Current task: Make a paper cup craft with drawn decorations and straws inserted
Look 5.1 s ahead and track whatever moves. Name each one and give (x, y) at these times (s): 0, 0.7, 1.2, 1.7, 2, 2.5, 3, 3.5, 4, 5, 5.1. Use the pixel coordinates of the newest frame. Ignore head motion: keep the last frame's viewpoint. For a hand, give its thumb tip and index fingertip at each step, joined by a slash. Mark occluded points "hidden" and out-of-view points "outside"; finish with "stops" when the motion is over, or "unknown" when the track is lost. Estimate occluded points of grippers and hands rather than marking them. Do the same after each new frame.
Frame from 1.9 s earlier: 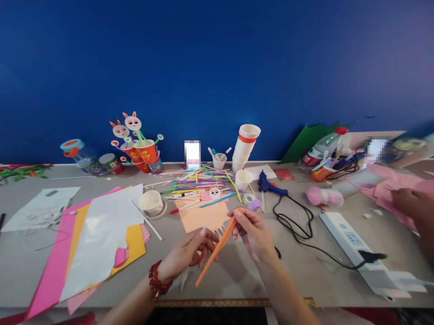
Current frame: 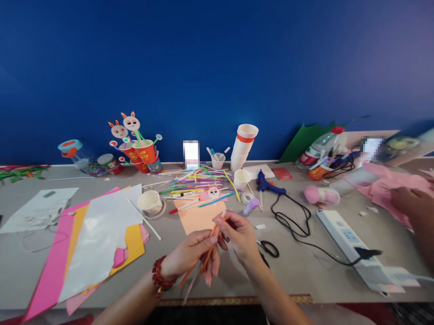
left hand: (218, 235)/(223, 250) (222, 224)/(227, 232) (224, 222)/(226, 231) (222, 222)/(225, 230) (221, 221)/(225, 230) (220, 222)/(225, 229) (220, 223)/(225, 229) (220, 225)/(222, 235) (218, 226)/(220, 235) (220, 224)/(222, 230) (220, 225)/(224, 231)
right hand: (216, 220)/(218, 226) (218, 215)/(222, 223) (219, 215)/(220, 220) (217, 216)/(215, 217) (217, 216)/(215, 216) (217, 216)/(214, 218) (215, 217)/(213, 221) (221, 211)/(216, 216) (223, 210)/(216, 212) (217, 216)/(216, 222) (216, 217)/(213, 222)

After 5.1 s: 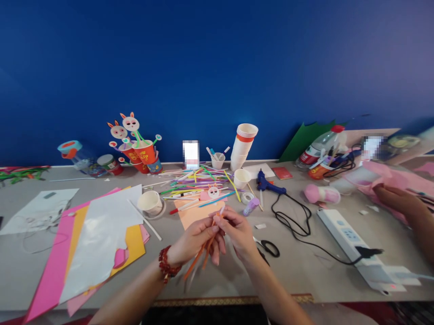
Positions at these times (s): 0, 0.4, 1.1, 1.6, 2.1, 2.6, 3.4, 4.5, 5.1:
bundle of orange and white straws: (205, 246) (205, 246) (203, 246) (202, 249) (191, 243) (189, 240) (193, 237) (200, 230) (204, 238)
roll of clear tape: (247, 198) (247, 198) (247, 198) (247, 198) (247, 198) (255, 194) (213, 230) stops
left hand: (220, 225)/(224, 231) (219, 225)/(223, 229) (218, 226)/(222, 235) (218, 227)/(222, 235) (204, 218)/(208, 228) (201, 218)/(204, 227) (198, 214)/(203, 222) (201, 227)/(211, 231) (204, 238)/(214, 238)
right hand: (216, 217)/(213, 221) (215, 217)/(213, 226) (214, 220)/(211, 228) (214, 221)/(209, 227) (267, 200)/(260, 195) (261, 199)/(258, 197) (224, 243)/(218, 236) (218, 231)/(212, 235) (220, 232)/(213, 238)

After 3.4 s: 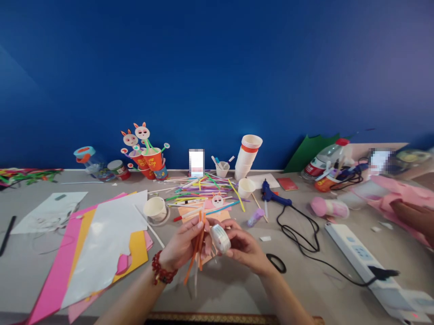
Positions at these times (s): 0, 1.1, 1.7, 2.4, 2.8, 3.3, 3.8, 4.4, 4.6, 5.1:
bundle of orange and white straws: (198, 246) (205, 238) (210, 246) (208, 248) (203, 241) (206, 246) (205, 246) (207, 250) (207, 251) (204, 249)
left hand: (204, 222)/(208, 230) (207, 235)/(216, 240) (209, 246)/(219, 248) (207, 245)/(218, 251) (206, 242)/(214, 249) (206, 246)/(215, 252) (205, 247)/(213, 254) (207, 250)/(217, 256) (207, 252)/(217, 256) (204, 250)/(213, 256)
right hand: (229, 253)/(223, 246) (223, 241)/(217, 244) (226, 242)/(218, 247) (225, 241)/(217, 239) (226, 235)/(215, 244) (221, 242)/(214, 246) (223, 242)/(216, 250) (225, 246)/(216, 249) (225, 247)/(216, 249) (225, 249)/(213, 251)

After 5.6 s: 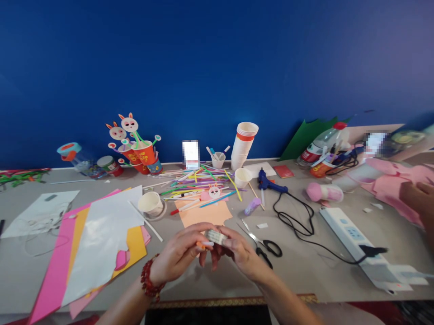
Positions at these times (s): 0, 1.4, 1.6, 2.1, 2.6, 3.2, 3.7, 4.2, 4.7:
bundle of orange and white straws: (201, 246) (201, 245) (202, 245) (200, 238) (198, 238) (203, 237) (195, 240) (189, 243) (190, 244)
roll of clear tape: (216, 237) (218, 238) (218, 238) (215, 233) (216, 221) (215, 220) (210, 234) (210, 238) (211, 238)
left hand: (200, 246)/(210, 250) (201, 245)/(211, 251) (203, 246)/(213, 251) (202, 239)/(211, 248) (198, 238)/(211, 234) (200, 236)/(212, 236) (197, 240)/(205, 252) (195, 236)/(201, 247) (194, 236)/(201, 244)

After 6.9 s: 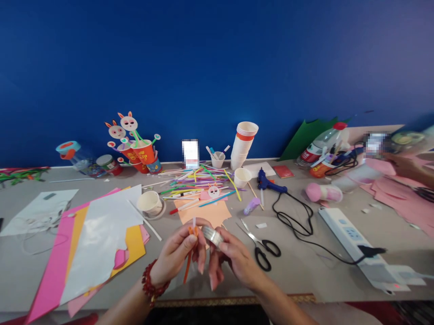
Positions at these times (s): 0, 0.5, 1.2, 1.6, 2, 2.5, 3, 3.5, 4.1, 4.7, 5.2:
bundle of orange and white straws: (191, 242) (194, 245) (199, 244) (196, 244) (199, 246) (198, 247) (193, 241) (200, 231) (201, 230) (200, 237) (197, 238)
roll of clear tape: (212, 237) (214, 238) (216, 241) (215, 242) (215, 243) (215, 245) (213, 238) (213, 218) (218, 224) (216, 230) (212, 236)
left hand: (195, 234)/(201, 245) (199, 240)/(208, 250) (201, 245)/(211, 257) (200, 242)/(208, 256) (201, 247)/(211, 258) (201, 248)/(211, 260) (197, 235)/(207, 245) (201, 231)/(210, 235) (203, 231)/(212, 233) (203, 238)/(208, 252) (197, 238)/(201, 252)
right hand: (216, 241)/(208, 248) (217, 240)/(211, 249) (220, 241)/(214, 251) (222, 242)/(215, 252) (221, 240)/(215, 253) (222, 239)/(213, 255) (221, 237)/(210, 246) (214, 226)/(203, 221) (212, 234)/(214, 231) (221, 235)/(221, 212) (213, 244)/(209, 231)

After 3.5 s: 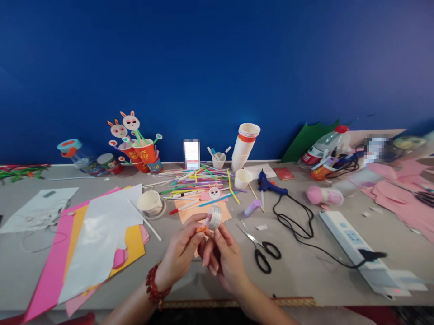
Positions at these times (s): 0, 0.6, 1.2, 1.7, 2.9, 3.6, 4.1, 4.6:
bundle of orange and white straws: (201, 232) (202, 231) (201, 237) (198, 239) (204, 247) (206, 248) (203, 242) (202, 240)
roll of clear tape: (214, 218) (219, 225) (217, 231) (213, 237) (215, 244) (216, 243) (215, 242) (214, 240)
left hand: (202, 232)/(211, 236) (204, 232)/(213, 234) (204, 239)/(209, 253) (199, 239)/(202, 253) (203, 248)/(203, 261) (205, 248)/(205, 263) (203, 244)/(206, 257) (202, 243)/(205, 256)
right hand: (215, 227)/(204, 222) (213, 235)/(215, 231) (222, 236)/(222, 213) (214, 245)/(210, 232) (219, 245)/(213, 249) (222, 237)/(213, 244) (220, 246)/(211, 243) (219, 251)/(211, 244)

